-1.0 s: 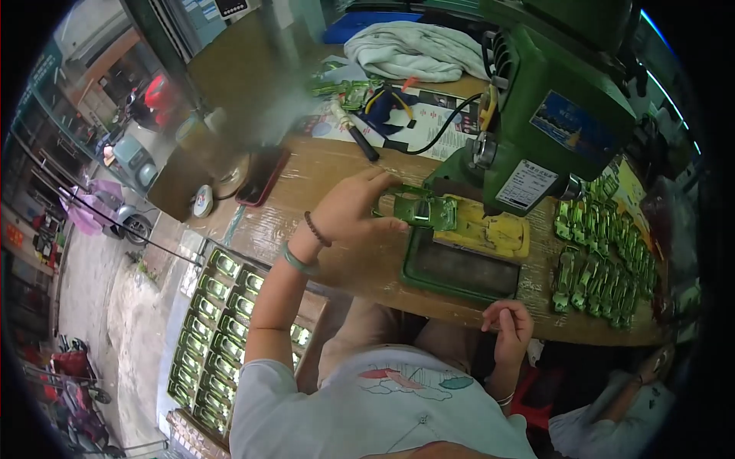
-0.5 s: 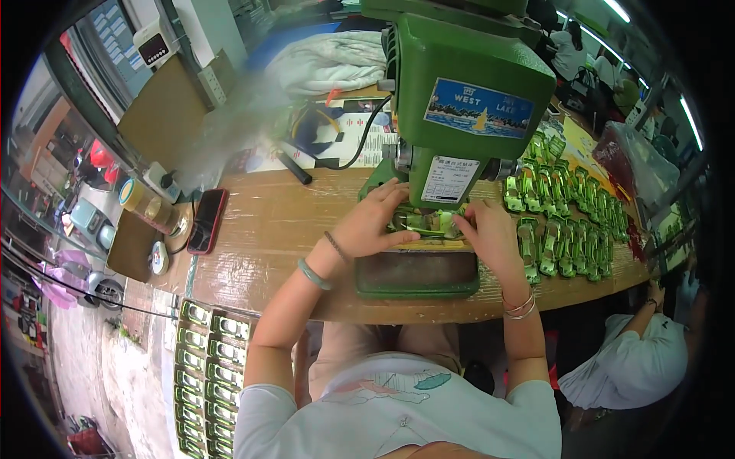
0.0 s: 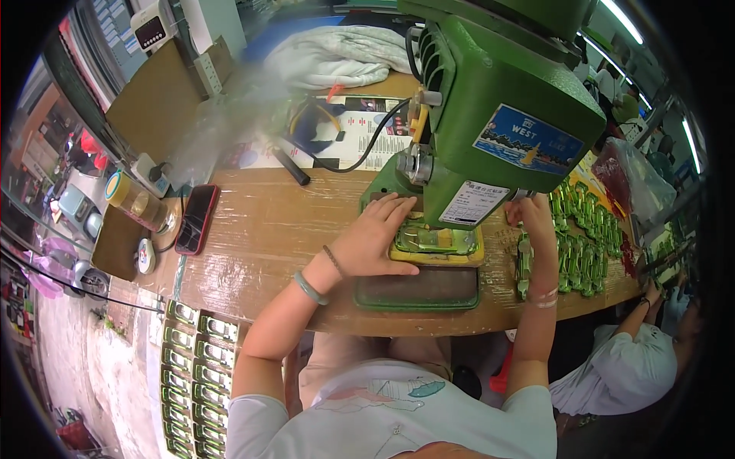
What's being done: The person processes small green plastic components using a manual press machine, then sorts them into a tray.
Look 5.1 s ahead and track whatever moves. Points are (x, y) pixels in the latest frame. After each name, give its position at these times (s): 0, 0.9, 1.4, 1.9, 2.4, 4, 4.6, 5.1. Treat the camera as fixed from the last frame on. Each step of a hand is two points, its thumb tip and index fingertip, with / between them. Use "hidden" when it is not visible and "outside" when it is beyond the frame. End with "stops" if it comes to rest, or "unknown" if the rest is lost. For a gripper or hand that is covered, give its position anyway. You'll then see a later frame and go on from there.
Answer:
green toy car shell: (436, 240) (436, 243) (435, 235) (444, 217) (420, 227) (422, 240) (426, 240) (444, 237)
press lever with yellow handle: hidden (634, 186) (625, 286) hidden hidden (656, 228) hidden hidden
yellow holding jig: (438, 254) (436, 255) (434, 251) (442, 235) (419, 243) (423, 252) (427, 253) (433, 252)
left hand: (415, 268)/(413, 199) (412, 268)/(412, 209) (417, 265)/(417, 206) (425, 253)/(421, 196) (396, 259)/(393, 203) (394, 265)/(397, 209) stops
right hand: (512, 187)/(509, 191) (670, 193)/(650, 165) (628, 289)/(634, 263) unknown

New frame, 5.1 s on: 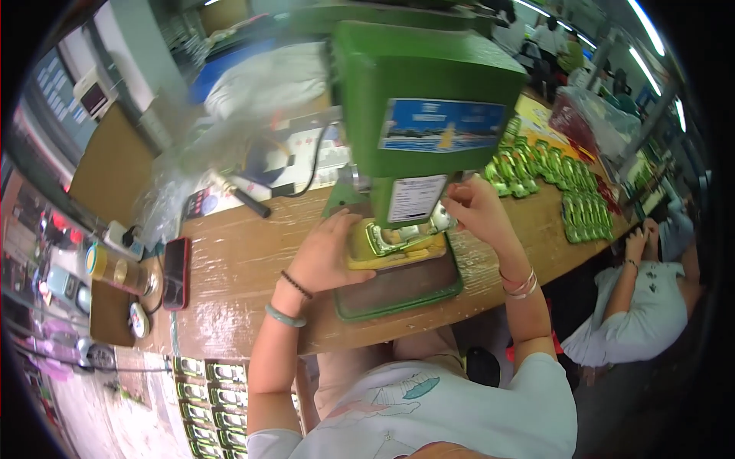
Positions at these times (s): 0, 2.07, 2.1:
green toy car shell: (408, 233) (341, 378) (346, 371)
yellow holding jig: (399, 251) (376, 248) (376, 248)
left hand: (369, 273)/(357, 219) (330, 405)/(324, 392) (336, 397)/(331, 383)
right hand: (441, 203)/(447, 200) (404, 335)/(389, 313) (385, 345)/(368, 324)

